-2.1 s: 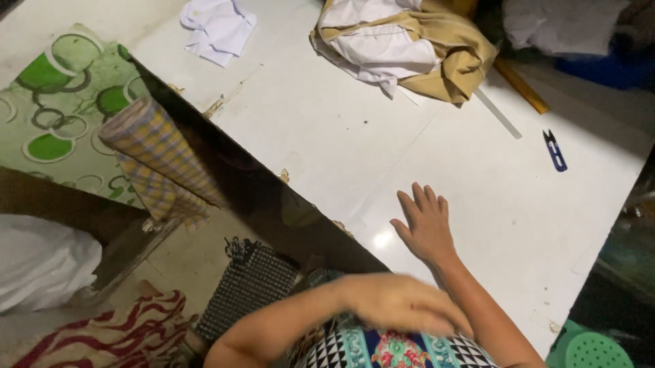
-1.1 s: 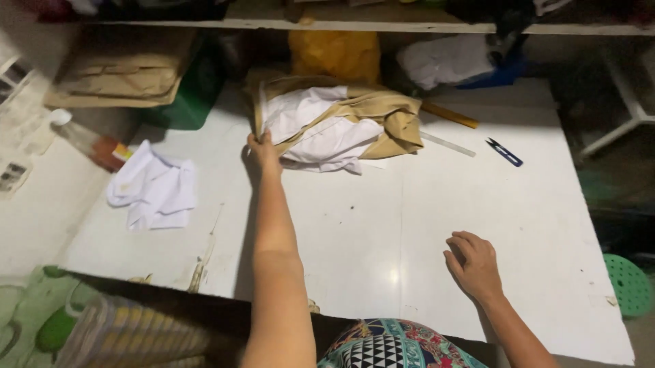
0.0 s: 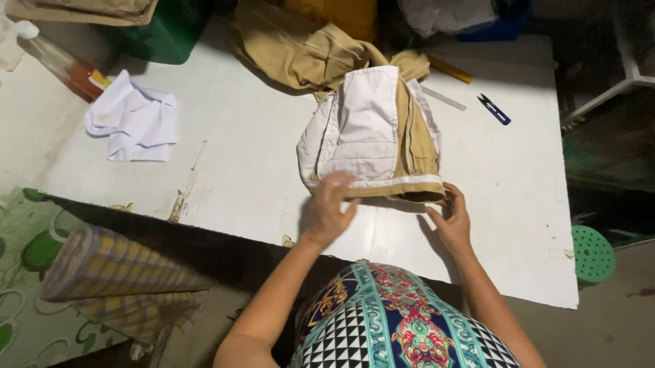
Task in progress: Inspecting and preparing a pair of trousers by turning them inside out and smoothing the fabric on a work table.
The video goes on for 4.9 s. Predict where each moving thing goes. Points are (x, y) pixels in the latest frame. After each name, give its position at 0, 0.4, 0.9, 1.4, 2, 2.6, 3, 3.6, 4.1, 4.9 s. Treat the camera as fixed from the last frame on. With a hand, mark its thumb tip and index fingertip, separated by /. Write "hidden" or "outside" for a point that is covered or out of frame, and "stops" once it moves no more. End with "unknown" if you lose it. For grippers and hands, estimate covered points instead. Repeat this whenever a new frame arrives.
khaki trousers with white pockets: (363, 107) (359, 94) (399, 124) (392, 137) (432, 170) (427, 173) (386, 95) (345, 151) (352, 155) (357, 147)
left hand: (361, 201)/(359, 177) (306, 159)/(308, 138) (456, 204)/(461, 167) (348, 120)/(358, 110) (339, 142)/(348, 138) (264, 116)/(258, 109) (135, 43)/(104, 21) (406, 138)/(412, 128) (474, 152)/(469, 152) (483, 193)/(485, 182)
right hand: (425, 208)/(445, 183) (432, 163)/(431, 146) (530, 175)/(547, 168) (485, 203)/(479, 186) (624, 203)/(620, 188) (597, 196)/(597, 179) unknown

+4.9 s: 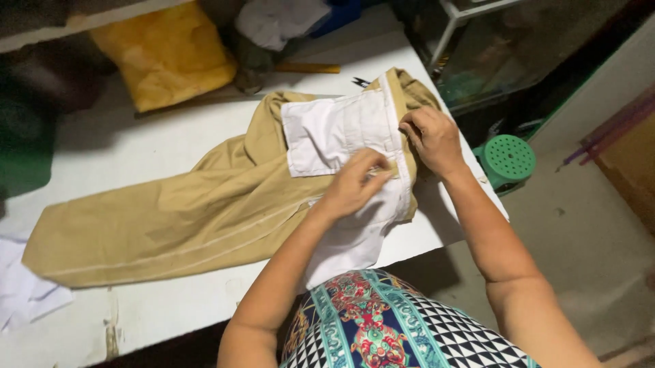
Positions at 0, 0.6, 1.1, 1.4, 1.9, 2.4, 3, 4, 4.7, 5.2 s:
khaki trousers with white pockets: (266, 184) (265, 200) (270, 186) (274, 186) (279, 197) (279, 197) (279, 197) (271, 203) stops
blue thread snips: (363, 83) (363, 83) (363, 83) (363, 83) (363, 83) (367, 84) (421, 60) (389, 158) (411, 152) (393, 146)
left hand: (389, 174)/(386, 164) (343, 200)/(327, 172) (398, 152)/(379, 121) (415, 141)/(397, 116) (417, 157)/(399, 141) (420, 152)/(401, 138) (406, 151)/(391, 137) (387, 166)/(385, 151) (408, 157)/(409, 150) (393, 153)/(390, 140)
right hand: (399, 123)/(403, 123) (446, 122)/(446, 122) (455, 118)/(453, 121) (455, 124)/(454, 124) (472, 100)/(470, 93) (369, 98)/(370, 85) (425, 75)/(427, 73) (418, 149)/(419, 148) (418, 144)/(415, 146) (424, 148)/(419, 143)

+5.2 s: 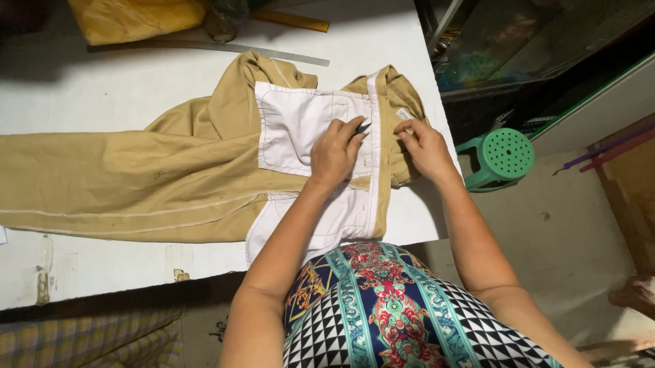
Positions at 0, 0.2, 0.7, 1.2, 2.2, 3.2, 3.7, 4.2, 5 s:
blue thread snips: (360, 130) (359, 133) (329, 143) (297, 122) hidden (355, 131) (361, 130) (306, 113) hidden
left hand: (363, 136)/(363, 121) (364, 140)/(364, 124) (353, 146)/(335, 128) (313, 139)/(301, 114) (307, 123)/(306, 125) (377, 138)/(368, 123) (384, 136)/(374, 121) (326, 122)/(321, 105) (321, 89)/(320, 92)
right hand: (402, 135)/(398, 129) (401, 137)/(393, 133) (356, 133)/(349, 128) (319, 110)/(316, 112) (334, 113)/(330, 115) (385, 90)/(379, 84) (398, 92)/(397, 95) (349, 78)/(350, 79) (335, 72)/(336, 73)

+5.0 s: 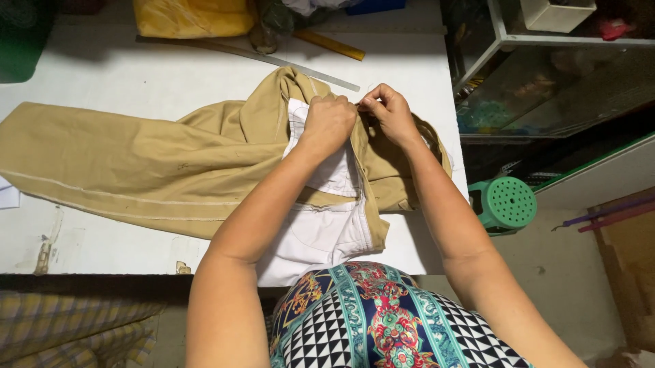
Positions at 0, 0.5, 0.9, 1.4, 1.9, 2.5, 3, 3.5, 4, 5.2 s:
khaki trousers with white pockets: (256, 169) (257, 167) (258, 165) (247, 160) (248, 157) (251, 157) (248, 156) (243, 172) (260, 162) (252, 161)
blue thread snips: hidden hidden (371, 119) (326, 77) (326, 75) (106, 210) (141, 197) (146, 163) (152, 126) (241, 161)
left hand: (348, 112)/(347, 115) (350, 116)/(347, 116) (387, 130)/(368, 98) (340, 78)/(339, 75) (340, 76)/(339, 67) (120, 210)/(110, 196) (144, 209)/(141, 193) (51, 193)/(51, 182) (154, 133)/(137, 108) (250, 163)/(252, 145)
right hand: (365, 99)/(365, 100) (398, 102)/(398, 106) (514, 136)/(533, 119) (439, 134)/(436, 128) (423, 165)/(433, 153) (377, 218)/(382, 208) (361, 197)/(375, 181) (433, 209)/(435, 188) (390, 128)/(422, 118) (324, 182)/(329, 183)

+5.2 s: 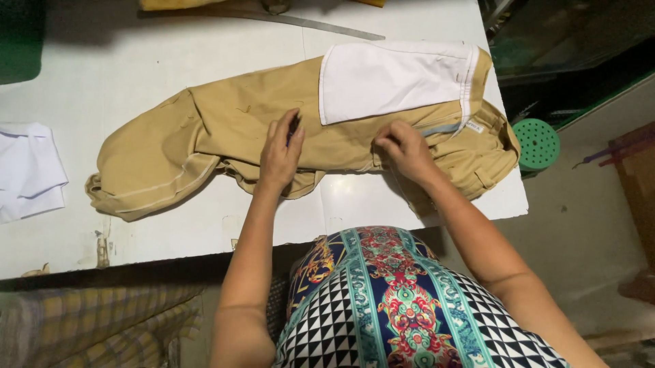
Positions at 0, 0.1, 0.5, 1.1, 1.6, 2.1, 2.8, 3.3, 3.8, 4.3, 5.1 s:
khaki trousers with white pockets: (307, 128) (307, 128) (307, 128) (313, 125) (313, 121) (312, 117) (316, 114) (320, 129) (314, 127) stops
blue thread snips: (291, 130) (311, 136) (352, 164) (251, 170) (240, 159) (266, 149) (302, 135) (277, 154) (305, 143) (352, 153) (331, 129)
left hand: (303, 130)/(298, 112) (314, 141)/(315, 123) (354, 173)/(358, 154) (257, 178)/(245, 150) (241, 164)/(220, 145) (95, 71)/(94, 48) (315, 147)/(305, 129) (295, 158)/(284, 157) (310, 156)/(308, 134) (357, 161)/(361, 139) (342, 128)/(340, 124)
right hand: (375, 142)/(379, 142) (386, 132)/(388, 134) (467, 122)/(471, 125) (480, 177)/(488, 161) (458, 178)/(457, 164) (501, 111)/(502, 115) (459, 106)/(459, 96) (467, 90)/(475, 87) (428, 136)/(434, 130) (415, 143)/(419, 142) (404, 137)/(405, 135)

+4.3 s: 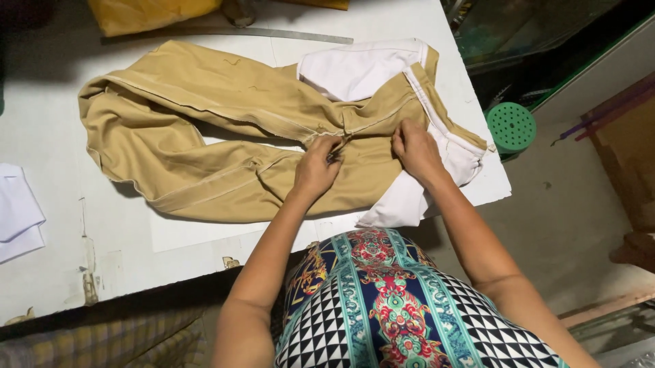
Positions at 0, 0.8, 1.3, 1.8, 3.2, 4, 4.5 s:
blue thread snips: (334, 154) (310, 133) (328, 141) (351, 151) (330, 159) (317, 160) (151, 191)
left hand: (340, 162)/(341, 140) (321, 131)/(318, 127) (324, 135)/(320, 133) (378, 166)/(369, 160) (331, 150)/(338, 147) (336, 159)/(336, 155) (170, 175)/(159, 168)
right hand: (394, 138)/(398, 136) (382, 133)/(383, 131) (346, 143)/(345, 127) (376, 166)/(376, 163) (358, 155)/(361, 150) (493, 121)/(500, 113) (451, 139)/(458, 127)

